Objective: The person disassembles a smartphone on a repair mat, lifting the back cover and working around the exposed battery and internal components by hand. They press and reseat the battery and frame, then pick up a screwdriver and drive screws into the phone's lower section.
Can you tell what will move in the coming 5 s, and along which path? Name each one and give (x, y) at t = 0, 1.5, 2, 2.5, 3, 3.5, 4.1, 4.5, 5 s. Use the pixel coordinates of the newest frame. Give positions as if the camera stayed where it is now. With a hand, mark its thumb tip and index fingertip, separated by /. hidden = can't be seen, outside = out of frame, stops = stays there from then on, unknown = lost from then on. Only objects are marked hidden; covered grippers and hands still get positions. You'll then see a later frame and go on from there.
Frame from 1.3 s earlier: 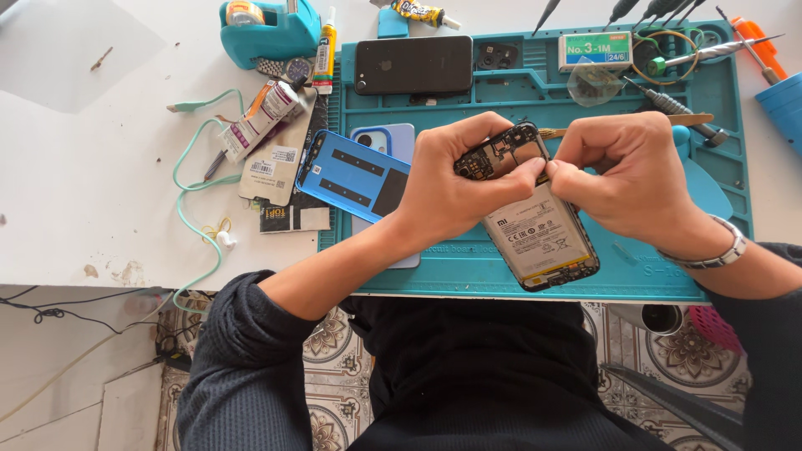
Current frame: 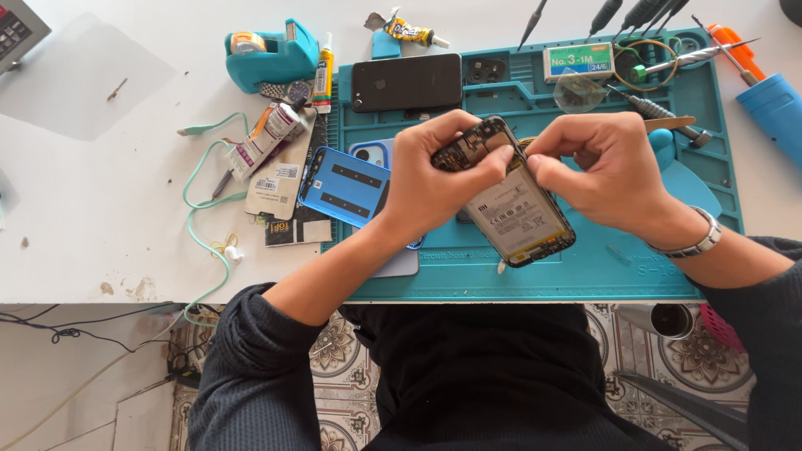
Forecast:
opened smartphone with exposed battery: (505, 194) (501, 193) (478, 167) (477, 157) (477, 154) (474, 131) (478, 129) (487, 123) (483, 91)
left hand: (505, 156)/(496, 149) (495, 158)/(468, 155) (453, 113)/(441, 117) (446, 109)/(433, 115) (449, 101)/(437, 109) (432, 77)/(430, 85) (436, 77)/(436, 81) (444, 74)/(441, 78) (439, 77)/(445, 45)
right hand: (535, 160)/(529, 157) (526, 180)/(517, 162) (521, 185)/(503, 165) (512, 183)/(503, 170) (527, 161)/(503, 161) (568, 140)/(512, 126) (557, 141)/(516, 118) (569, 137)/(530, 111) (569, 131)/(526, 90)

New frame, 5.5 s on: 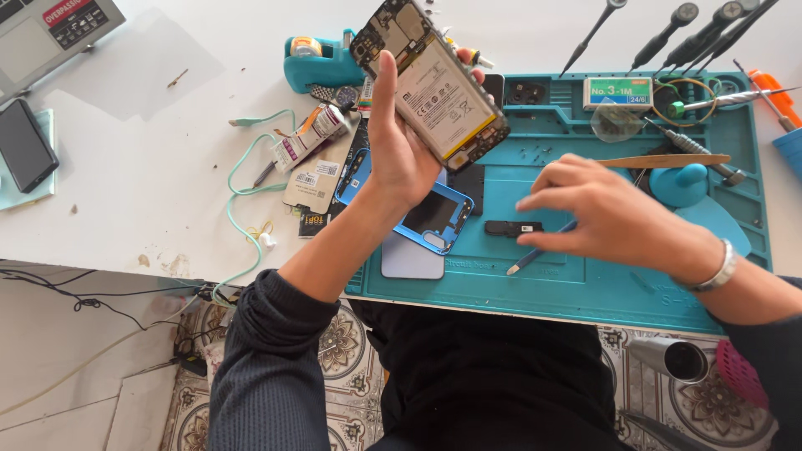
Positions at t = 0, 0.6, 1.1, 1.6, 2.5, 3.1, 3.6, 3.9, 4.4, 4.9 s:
opened smartphone with exposed battery: (430, 85) (468, 98) (494, 105) (492, 97) (507, 104) (506, 104) (501, 105) (502, 108) (505, 106) (503, 100)
narrow black speaker module: (513, 229) (547, 170) (574, 144) (543, 192) (539, 177) (535, 182) (534, 178) (533, 179) (536, 177) (536, 174)
left hand: (376, 64)/(450, 49) (470, 102)/(464, 75) (497, 152)/(485, 72) (505, 161)/(483, 64) (520, 190)/(483, 82) (521, 209)/(478, 80) (481, 189)/(484, 79) (493, 184)/(487, 81) (507, 190)/(483, 77) (514, 185)/(486, 79)
right hand: (530, 239)/(525, 211) (556, 185)/(547, 158) (563, 167)/(563, 136) (546, 197)/(539, 180) (549, 180)/(551, 162) (541, 184)/(558, 147) (540, 192)/(542, 157) (542, 192)/(541, 166) (546, 186)/(546, 154) (568, 147)/(564, 156)

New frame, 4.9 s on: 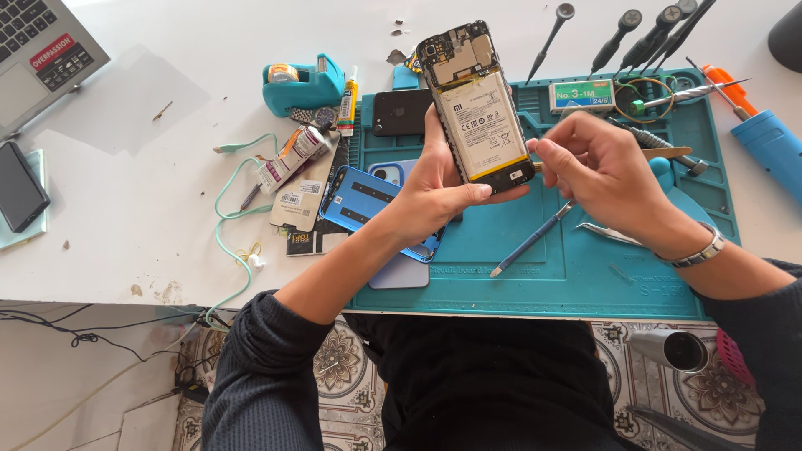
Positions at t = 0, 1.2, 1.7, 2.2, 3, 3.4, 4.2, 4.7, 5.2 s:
opened smartphone with exposed battery: (475, 109) (486, 102) (501, 105) (518, 86) (536, 77) (538, 80) (504, 100) (450, 64) (445, 67)
narrow black speaker module: (504, 178) (513, 184) (529, 186) (519, 170) (529, 169) (519, 174) (519, 182) (484, 117) (472, 134)
left hand: (492, 189)/(458, 91) (501, 193)/(471, 108) (504, 197)/(477, 115) (510, 188)/(481, 111) (510, 168)/(506, 150) (498, 154)/(507, 148) (507, 188)/(490, 134) (468, 113)/(453, 64) (478, 123)/(459, 78)
right hand: (543, 149)/(540, 158) (531, 182)/(538, 185) (525, 193)/(525, 194) (539, 161)/(523, 167) (548, 161)/(530, 171) (542, 165)/(525, 174) (538, 176)/(523, 184) (527, 203)/(524, 184) (472, 234)/(464, 189)

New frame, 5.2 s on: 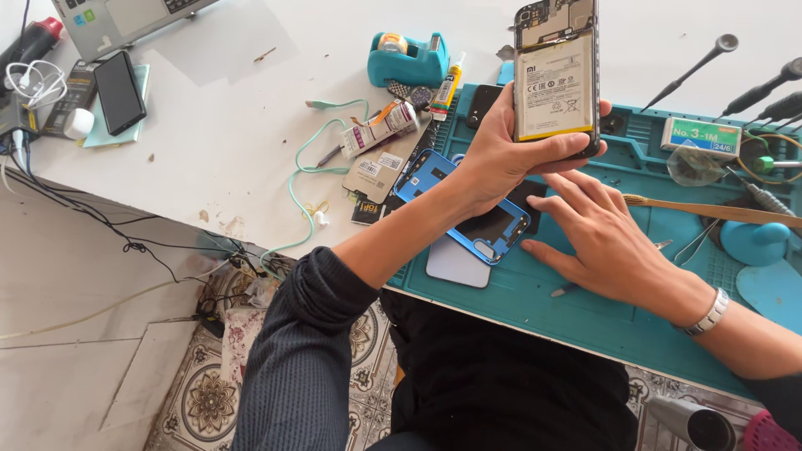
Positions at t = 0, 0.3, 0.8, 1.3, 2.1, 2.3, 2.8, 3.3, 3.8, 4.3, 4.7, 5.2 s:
opened smartphone with exposed battery: (556, 75) (555, 76) (554, 75) (567, 101) (575, 111) (580, 114) (579, 108) (597, 121) (601, 115) (589, 116) (576, 112) (591, 145)
narrow black speaker module: (564, 150) (567, 150) (566, 150) (566, 179) (564, 187) (576, 189) (579, 185) (591, 202) (606, 197) (584, 203) (574, 189) (576, 215)
black motherboard cover plate: (528, 204) (527, 206) (570, 226) (645, 173) (667, 181) (672, 162) (629, 197) (610, 230) (627, 224) (598, 226) (648, 172) (708, 140)
left hand: (576, 141)/(566, 90) (577, 141)/(566, 82) (573, 151)/(559, 87) (575, 175)/(572, 105) (586, 181)/(577, 123) (586, 190)/(581, 122) (585, 184)/(577, 123) (598, 196)/(594, 128) (584, 201)/(590, 137) (589, 198)/(586, 126) (582, 184)/(576, 116) (590, 208)/(595, 139)
right hand: (529, 251)/(533, 203) (529, 244)/(533, 213) (572, 237)/(566, 199) (659, 173)/(687, 152) (688, 165)/(682, 156) (694, 157)/(692, 149) (644, 184)/(633, 176) (620, 204)/(618, 218) (643, 194)/(637, 211) (614, 210)/(616, 222) (641, 177)/(647, 142) (713, 150)/(748, 125)

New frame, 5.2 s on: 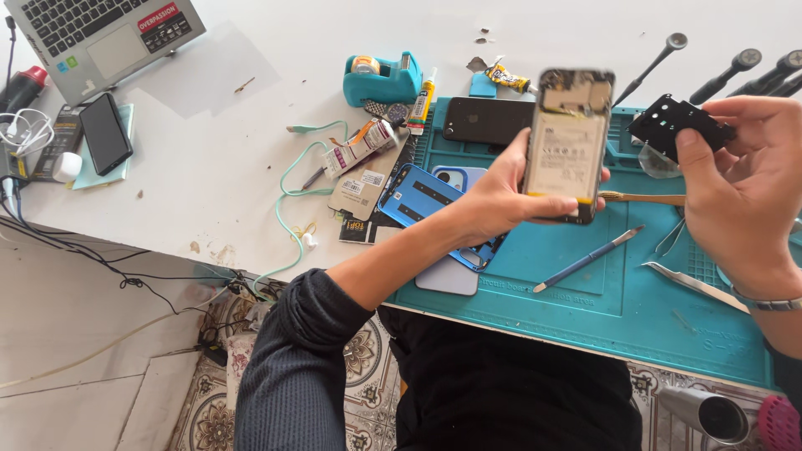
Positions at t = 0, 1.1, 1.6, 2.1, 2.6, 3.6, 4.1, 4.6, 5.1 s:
opened smartphone with exposed battery: (566, 145) (599, 189) (555, 218) (563, 221) (563, 224) (560, 231) (573, 227) (550, 111) (577, 150)
narrow black speaker module: (560, 214) (558, 259) (517, 273) (531, 279) (530, 284) (530, 288) (552, 296) (634, 125) (660, 157)
black motherboard cover plate: (679, 130) (712, 109) (614, 167) (599, 168) (592, 177) (579, 184) (586, 174) (482, 88) (512, 142)
blue-handled pry knife: (588, 259) (588, 259) (588, 259) (588, 259) (588, 259) (588, 259) (584, 262) (579, 264) (608, 236)
left hand: (572, 207)/(571, 139) (582, 263)/(598, 167) (561, 168)/(581, 178) (560, 187)/(582, 177) (562, 194)/(583, 183) (560, 184)/(575, 193) (571, 175)/(576, 196) (486, 102)/(502, 80) (532, 155)/(528, 108)
right hand: (685, 140)/(714, 114) (713, 122)/(733, 73) (612, 174)/(624, 137) (594, 185)/(607, 142) (585, 195)/(594, 151) (585, 195)/(588, 207) (609, 192)/(598, 210) (592, 276)/(590, 253) (634, 241)/(638, 227)

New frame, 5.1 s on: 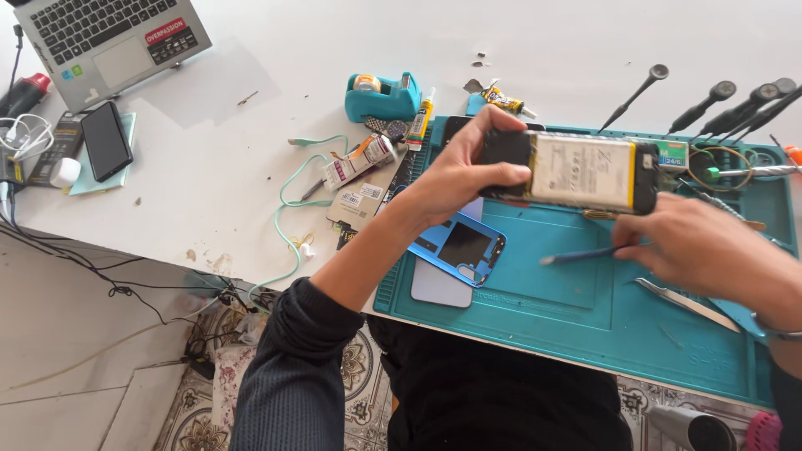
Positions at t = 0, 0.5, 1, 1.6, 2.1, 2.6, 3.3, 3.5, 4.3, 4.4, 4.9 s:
opened smartphone with exposed battery: (568, 169) (588, 246) (579, 281) (551, 289) (551, 289) (560, 289) (552, 287) stops
narrow black speaker module: (645, 178) (652, 264) hidden hidden (616, 296) stops
black motherboard cover plate: (506, 160) (539, 233) (527, 275) (504, 283) stops
blue phone back cover: (445, 239) (445, 239) (445, 239) (430, 231) (427, 238) (429, 228) stops
blue-handled pry knife: (598, 253) (617, 242) (645, 224) stops
wooden toothbrush: (639, 218) (697, 193) (700, 193) (700, 193) (700, 193) (700, 193) (672, 196) (672, 196) (693, 194) (690, 193) (656, 170)
gray metal screwdriver: (726, 210) (726, 210) (726, 210) (726, 210) (726, 210) (726, 210) (726, 210) (726, 210) (726, 210) (726, 207) (729, 192)
left hand: (525, 173)/(522, 129) (556, 252)/(557, 206) (542, 204)/(532, 164) (453, 265)/(479, 188) (462, 207)/(435, 163) (547, 323)/(581, 255) (547, 274)/(567, 217) (546, 224)/(550, 207) (554, 181)/(539, 184) (557, 189)/(540, 191) (548, 178)/(539, 178)
right hand: (623, 259)/(626, 245) (622, 238)/(629, 181) (578, 322)/(557, 240) (546, 329)/(532, 249) (584, 255)/(579, 199) (676, 249)/(685, 230) (670, 198)/(674, 186) (666, 196)/(665, 187) (724, 177)/(741, 168) (709, 209)/(738, 198) (724, 206)/(728, 177)

